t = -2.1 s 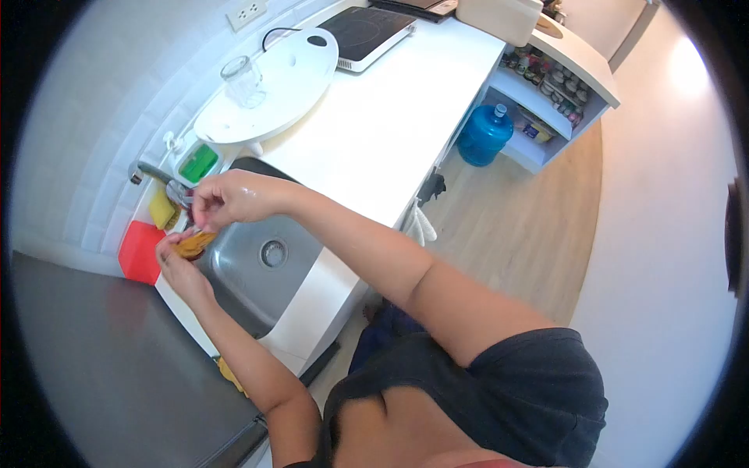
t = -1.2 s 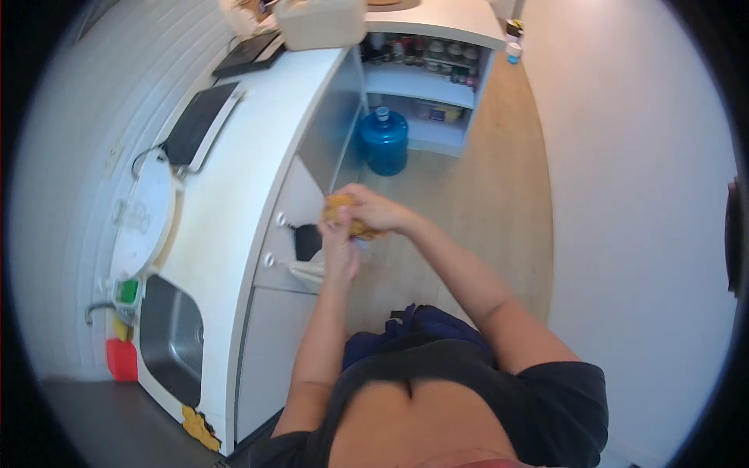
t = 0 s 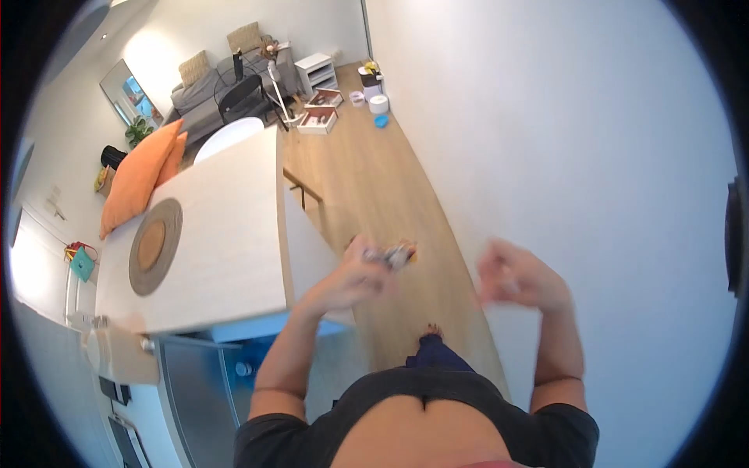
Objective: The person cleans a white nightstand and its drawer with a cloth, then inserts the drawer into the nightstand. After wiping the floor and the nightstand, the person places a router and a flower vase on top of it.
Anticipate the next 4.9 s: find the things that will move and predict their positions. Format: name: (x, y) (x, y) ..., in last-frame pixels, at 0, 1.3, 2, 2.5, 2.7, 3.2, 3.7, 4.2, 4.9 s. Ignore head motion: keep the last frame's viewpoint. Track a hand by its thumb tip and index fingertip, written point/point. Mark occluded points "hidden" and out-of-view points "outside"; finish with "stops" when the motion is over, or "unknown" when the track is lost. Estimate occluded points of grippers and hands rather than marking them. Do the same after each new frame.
yellow and patterned cleaning cloth: (392, 255) hidden (276, 66) (327, 31) (330, 27) (350, 24) (334, 43) (330, 56) (322, 46)
left hand: (381, 290)/(390, 288) (300, 111)/(301, 119) (286, 64)/(285, 71) (324, 33)/(324, 33) (324, 26)/(322, 25) (312, 33)/(312, 36) (305, 59)/(303, 63) (301, 60)/(302, 67) (304, 57)/(304, 61)
right hand: (484, 302)/(491, 296) (390, 71)/(390, 79) (355, 43)/(356, 45) (331, 29)/(329, 27) (333, 26)/(333, 29) (352, 21)/(354, 22) (335, 41)/(336, 43) (329, 56)/(329, 57) (323, 47)/(323, 47)

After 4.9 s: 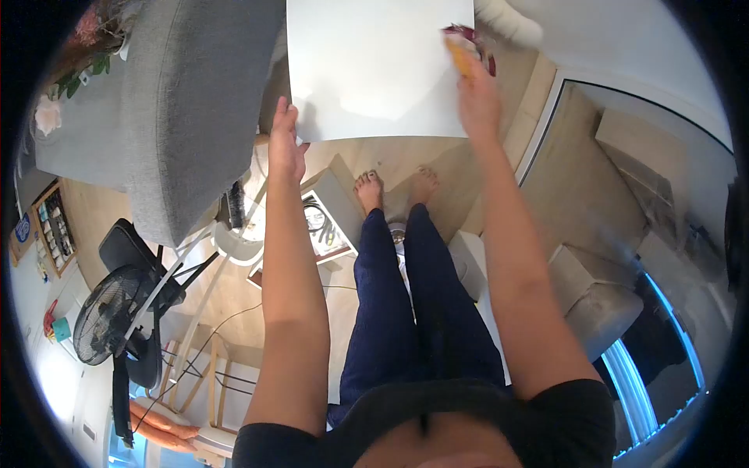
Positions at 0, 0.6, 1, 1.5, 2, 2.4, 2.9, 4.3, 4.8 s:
yellow and patterned cleaning cloth: (465, 50) outside (305, 45) (317, 40) (468, 67) (448, 3) (353, 105) (475, 37) (348, 38)
white nightstand: (380, 70) (390, 55) stops
left hand: (291, 107)/(286, 103) (302, 112)/(295, 100) (303, 113)/(293, 101) (302, 113)/(296, 103) (301, 112)/(298, 99) (299, 113)/(295, 103) (300, 117)/(303, 105) (314, 62)/(301, 39) (301, 43)/(299, 15)
right hand: (459, 77)/(460, 56) (446, 7)/outside (280, 84)/(271, 63) (294, 76)/(288, 51) (462, 81)/(462, 65) (423, 8)/outside (336, 142)/(326, 117) (475, 59)/(475, 34) (322, 64)/(313, 48)

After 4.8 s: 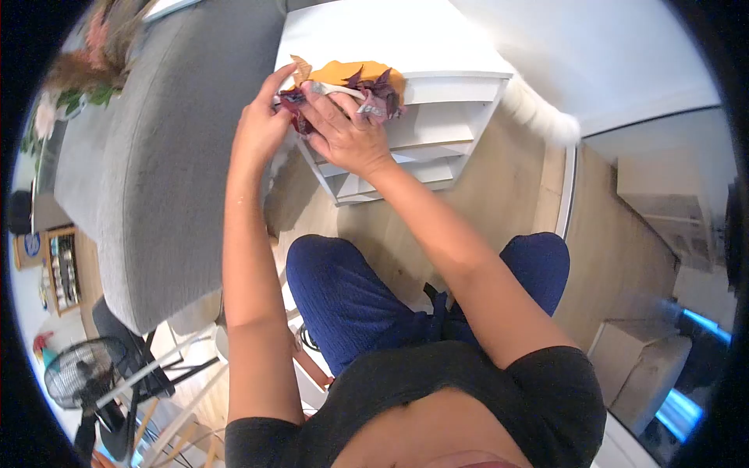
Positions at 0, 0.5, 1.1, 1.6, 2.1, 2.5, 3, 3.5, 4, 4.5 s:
yellow and patterned cleaning cloth: (345, 94) (417, 83) (457, 87) (380, 83) (362, 93) (358, 90) (387, 101) (446, 73) (434, 86) (405, 99)
left hand: (292, 101)/(289, 68) (295, 87)/(297, 58) (290, 85)/(291, 57) (285, 82)/(291, 53) (277, 55)/(290, 46) (275, 51)/(290, 44) (278, 53)/(294, 45) (277, 49)/(287, 42) (276, 56)/(288, 46) (277, 61)/(288, 48)
right hand: (317, 129)/(303, 105) (422, 104)/(423, 76) (439, 111)/(441, 78) (375, 106)/(380, 74) (345, 102)/(339, 80) (337, 105)/(329, 83) (365, 120)/(358, 104) (446, 97)/(447, 76) (416, 93)/(420, 85) (412, 121)/(397, 110)

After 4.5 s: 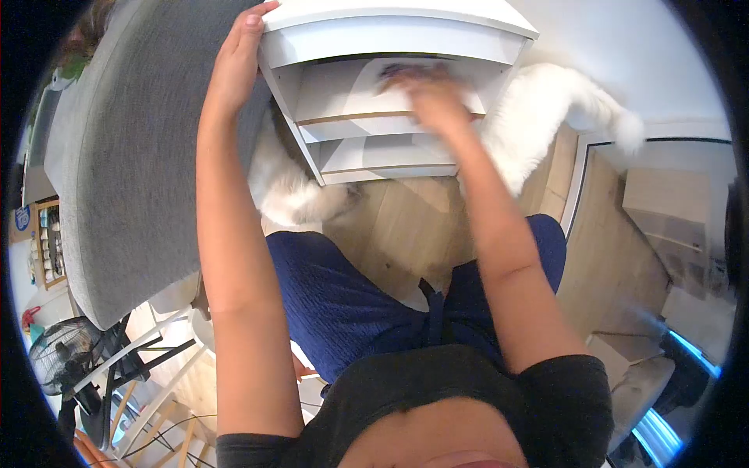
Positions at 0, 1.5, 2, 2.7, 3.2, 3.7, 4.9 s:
yellow and patterned cleaning cloth: (412, 77) (445, 98) (449, 180) (447, 97) (428, 144) (415, 175) (375, 173)
left hand: (257, 16)/(276, 4) (248, 16)/(267, 6) (215, 37)/(245, 33) (258, 20)/(272, 12) (269, 76)/(277, 59) (274, 92)/(286, 82) (293, 97)/(299, 80)
right hand: (418, 102)/(402, 89) (438, 78)/(452, 73) (450, 163)/(459, 159) (432, 107)/(437, 107) (411, 125)/(411, 120) (417, 168)/(422, 154) (380, 166)/(379, 159)

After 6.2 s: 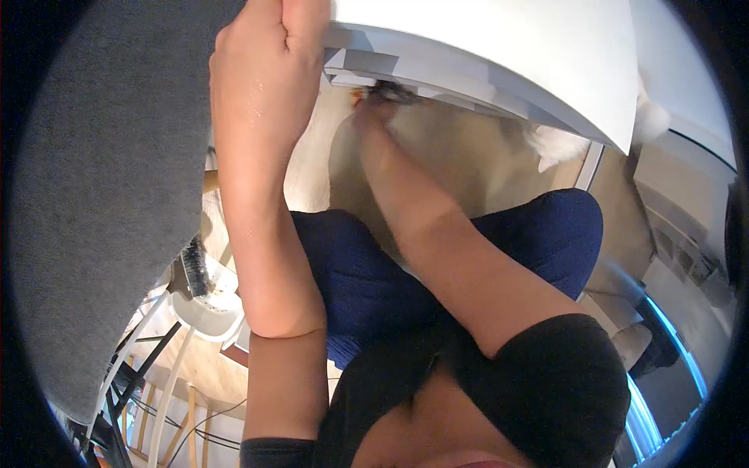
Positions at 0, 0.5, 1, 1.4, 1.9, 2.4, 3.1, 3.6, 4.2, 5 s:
yellow and patterned cleaning cloth: (384, 95) (352, 157) (409, 194) (344, 144) (378, 164) (417, 186) (402, 186) (373, 168) hidden hidden
left hand: outside outside (218, 218)/(201, 181) (226, 280)/(221, 272) (222, 334)/(217, 332) (236, 291)/(234, 294) (214, 306)/(213, 313) (235, 287)/(231, 289) (212, 301)/(211, 304) (216, 320)/(222, 321)
right hand: (359, 94)/(365, 85) (354, 149)/(347, 138) (419, 191)/(411, 181) (383, 158)/(354, 151) (393, 153)/(385, 145) (414, 182)/(402, 177) (403, 184)/(389, 178) (359, 157)/(360, 152) (217, 292)/(219, 285) (239, 290)/(234, 283)

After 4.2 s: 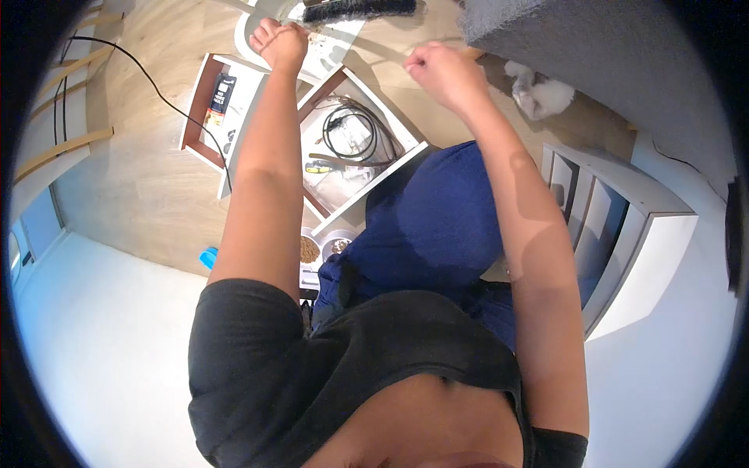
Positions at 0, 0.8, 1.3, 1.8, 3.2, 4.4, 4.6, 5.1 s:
white drawer with coiled cable and screwdriver: (350, 145) (350, 145) (340, 146) (343, 144) (503, 421) (529, 244) (528, 252) (532, 245)
left hand: (303, 32)/(295, 31) (291, 47)/(283, 53) (308, 183)/(285, 179) (320, 207)/(308, 190) (374, 430)/(383, 411) (505, 217)/(521, 182) (508, 219)/(523, 193) (518, 199)/(543, 180)
right hand: (412, 67)/(413, 66) (389, 86)/(388, 73) (397, 125)/(404, 115) (408, 124)/(407, 124) (541, 410)/(557, 400) (506, 287)/(509, 284) (502, 296)/(505, 294) (496, 291)/(497, 291)

